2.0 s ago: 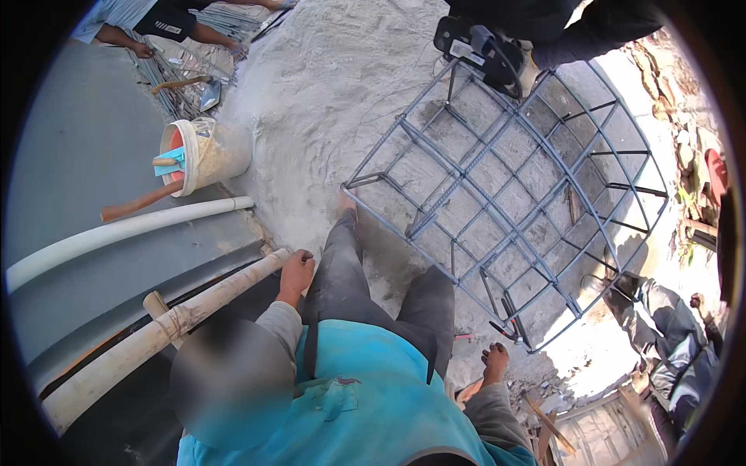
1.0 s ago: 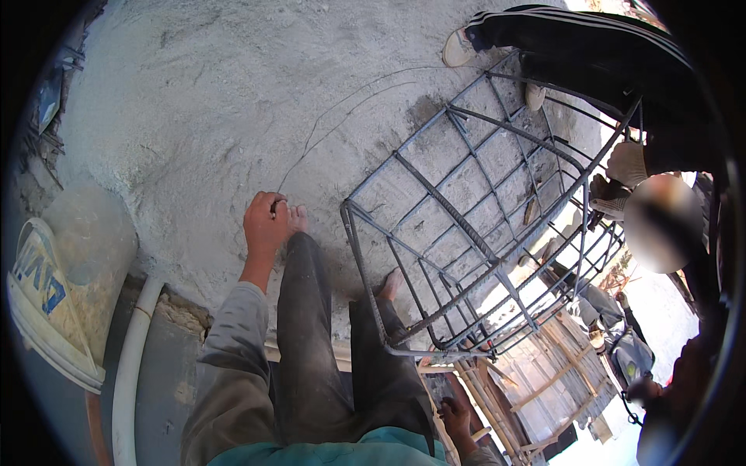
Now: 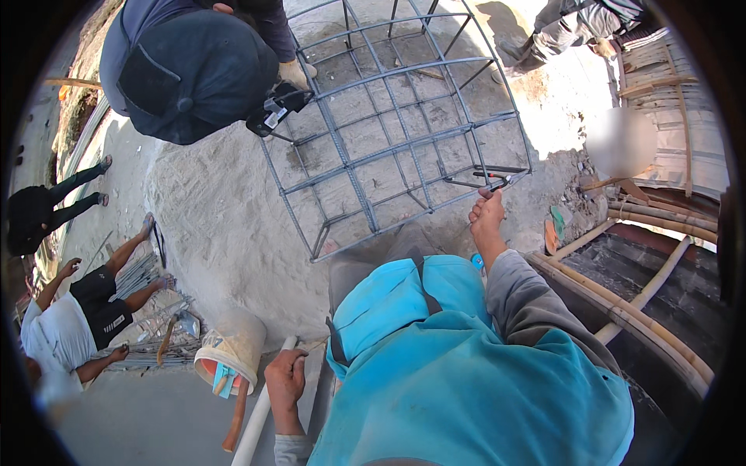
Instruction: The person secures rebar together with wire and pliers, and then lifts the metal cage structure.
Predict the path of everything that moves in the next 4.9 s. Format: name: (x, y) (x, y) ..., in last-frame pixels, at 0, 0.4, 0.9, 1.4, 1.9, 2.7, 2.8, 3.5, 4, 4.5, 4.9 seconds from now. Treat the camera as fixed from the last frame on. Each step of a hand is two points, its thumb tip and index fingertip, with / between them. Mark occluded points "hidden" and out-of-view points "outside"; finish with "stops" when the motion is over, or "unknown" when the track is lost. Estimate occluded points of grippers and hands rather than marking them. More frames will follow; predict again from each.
thin tie wire: (327, 289) (446, 227) (348, 291) (379, 263) (358, 268) (300, 262) (291, 270) (284, 280) (299, 222) (316, 251) (284, 246)
left hand: (302, 360)/(304, 355) (339, 272)/(337, 267) (316, 283)/(322, 277) (301, 265)/(306, 250) (340, 258)/(351, 253) (151, 256)/(163, 258) (119, 278)/(124, 277) (131, 289)/(127, 281) (149, 244)/(145, 237) (181, 273)/(177, 260) (151, 233)/(153, 221)
right hand: (498, 191)/(480, 193) (546, 190)/(533, 182) (379, 283)/(375, 273) (409, 264)/(401, 256) (385, 280)/(376, 269) (389, 289)/(387, 276) (410, 283)/(409, 271) (421, 305)/(419, 294) (431, 241)/(439, 232) (429, 241)/(422, 224) (401, 264)/(390, 256)

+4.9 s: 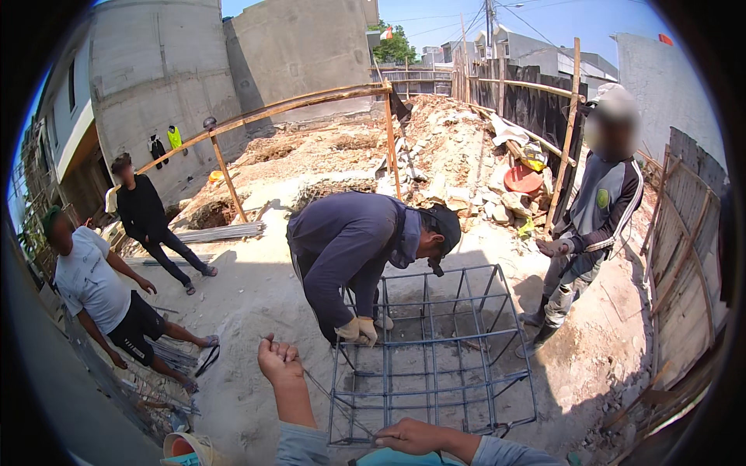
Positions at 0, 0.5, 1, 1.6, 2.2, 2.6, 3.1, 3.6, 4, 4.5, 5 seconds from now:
thin tie wire: (329, 396) (351, 346) (383, 388) (443, 412) (432, 423) (446, 385) (425, 395) (427, 398) (428, 401) (432, 398) (425, 406)
left hand: (261, 343)/(267, 339) (268, 314)/(271, 315) (299, 336)/(304, 332) (428, 399)/(432, 398) (424, 412)/(430, 412) (417, 389)/(415, 386) (413, 393)/(412, 391) (425, 396)/(425, 395) (427, 399)/(427, 397) stops
right hand: (387, 426)/(383, 426) (410, 372)/(410, 373) (445, 416)/(437, 423) (451, 420)/(442, 417) (442, 433)/(434, 428) (458, 395)/(453, 391) (443, 397)/(434, 400) (434, 401)/(429, 404) (433, 402)/(432, 405) (434, 402)/(434, 404) (418, 414)/(416, 412)

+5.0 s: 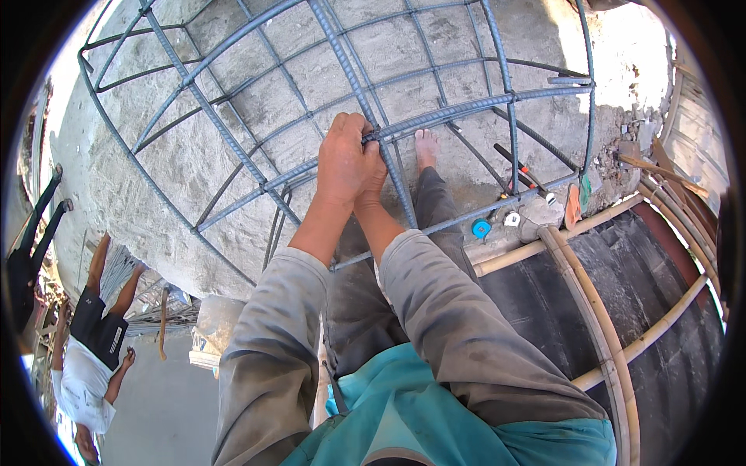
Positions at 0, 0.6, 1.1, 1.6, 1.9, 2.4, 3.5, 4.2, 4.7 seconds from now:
thin tie wire: (372, 136) (375, 138) (384, 142) (381, 133) (383, 131) (382, 138) (346, 155) stops
pliers with black and orange handles: (523, 170) (523, 170) (523, 170) (523, 170) (523, 170) (523, 170) (524, 172) (548, 238) (439, 153)
left hand: (375, 143)/(369, 130) (371, 142)/(364, 133) (378, 144)/(374, 129) (387, 136)/(387, 129) (385, 127)/(385, 126) (291, 172)/(283, 144) (368, 250)/(368, 232) (524, 230)/(524, 212) (453, 151)/(465, 148)
right hand: (364, 145)/(357, 139) (372, 143)/(362, 141) (393, 163)/(393, 159) (402, 123)/(408, 122) (404, 138)/(410, 137) (413, 132)/(417, 140) (526, 192)/(531, 184) (539, 261)/(546, 257) (487, 148)/(478, 133)

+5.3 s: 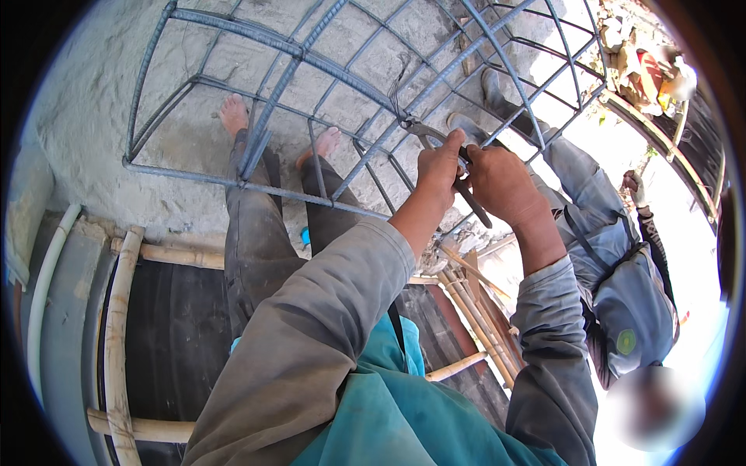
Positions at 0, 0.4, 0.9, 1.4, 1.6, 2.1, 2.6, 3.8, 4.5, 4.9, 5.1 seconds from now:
thin tie wire: (403, 77) (403, 77) (403, 77) (403, 77) (403, 77) (403, 77) (403, 77) (416, 137) (414, 134) (421, 140) (419, 140)
pliers with black and orange handles: (450, 157) (456, 150) (454, 168) (432, 181) (434, 183) (454, 168) (441, 186) (411, 176) (437, 171) (427, 172) (419, 177)
left hand: (457, 131)/(458, 151) (458, 124)/(456, 145) (467, 157)/(464, 108) (435, 176)/(455, 165) (438, 178)/(449, 171) (447, 175)/(465, 161) (456, 189)/(462, 184) (396, 156)/(401, 162) (416, 134)/(418, 139) (417, 149)/(417, 146) (414, 144)/(413, 147)
right hand: (473, 174)/(477, 162) (478, 190)/(493, 149) (472, 207)/(480, 172) (442, 219)/(435, 211) (449, 215)/(440, 215) (478, 207)/(492, 179) (459, 214)/(456, 208) (393, 231)/(411, 200) (442, 208)/(453, 190) (446, 203)/(444, 200) (427, 208)/(424, 209)

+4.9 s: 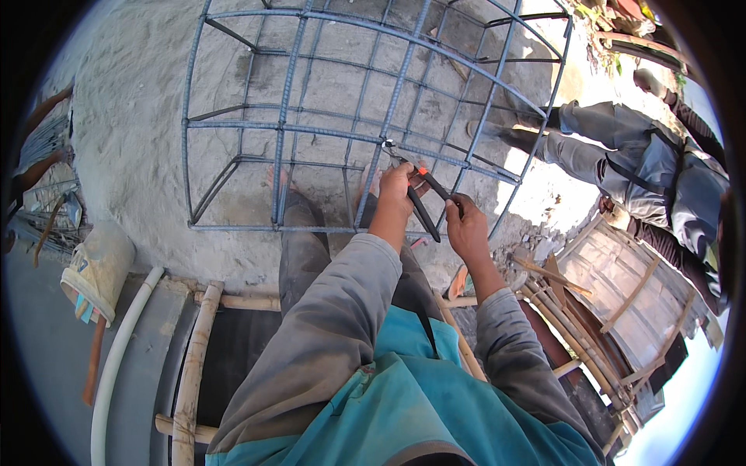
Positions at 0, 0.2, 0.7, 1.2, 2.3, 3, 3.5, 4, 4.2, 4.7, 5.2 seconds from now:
thin tie wire: (389, 154) (389, 155) (375, 175) (353, 158) (362, 152) (362, 176) (374, 181) (377, 180) (374, 180) (295, 225) (321, 236)
pliers with black and orange handles: (417, 179) (413, 186) (421, 211) (427, 208) (396, 190) (398, 191) (401, 187) (401, 189) (399, 188) (480, 210) (525, 192)
left hand: (412, 163)/(413, 162) (409, 161)/(411, 164) (373, 178)/(383, 184) (347, 165)/(355, 167) (351, 164)/(362, 168) (358, 181)/(366, 183) (371, 189)/(377, 188) (374, 188)/(381, 188) (370, 189)/(377, 190) (287, 221)/(297, 231) (312, 239)/(322, 239)
right hand: (449, 202)/(452, 201) (437, 213)/(438, 215) (427, 254)/(425, 246) (420, 257)/(428, 248) (400, 231)/(401, 227) (398, 232)/(397, 223) (402, 229)/(401, 218) (395, 229)/(401, 219) (400, 220)/(402, 217) (462, 231)/(466, 233) (521, 217)/(518, 212)

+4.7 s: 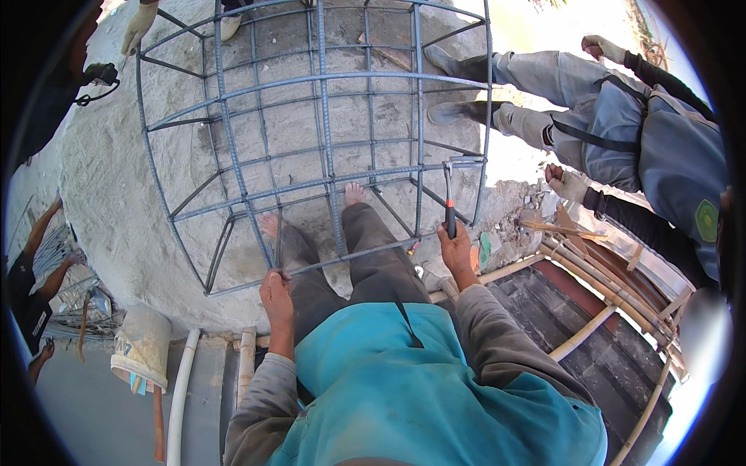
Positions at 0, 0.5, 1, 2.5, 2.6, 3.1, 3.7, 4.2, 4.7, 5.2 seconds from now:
thin tie wire: (283, 275) (304, 278) (320, 290) (393, 331) (387, 350) (350, 344) (362, 358) (357, 365) (314, 422) (275, 374)
pliers with black and orange handles: (450, 203) (491, 170) (482, 188) (483, 234) stops
left hand: (277, 273)/(287, 278) (299, 283)/(307, 280) (314, 293)/(323, 292) (386, 321)/(400, 320) (379, 347)/(391, 346) (326, 333)/(339, 322) (351, 361)/(360, 345) (334, 369)/(341, 358) outside (130, 343)/(140, 354)
right hand: (438, 228)/(442, 229) (492, 195)/(488, 191) (486, 213)/(487, 207) (399, 343)/(392, 340) (404, 369)/(398, 352) (377, 385)/(380, 360) (390, 376)/(393, 352) (373, 382)/(366, 353) (351, 397)/(326, 381) (323, 386)/(317, 360)

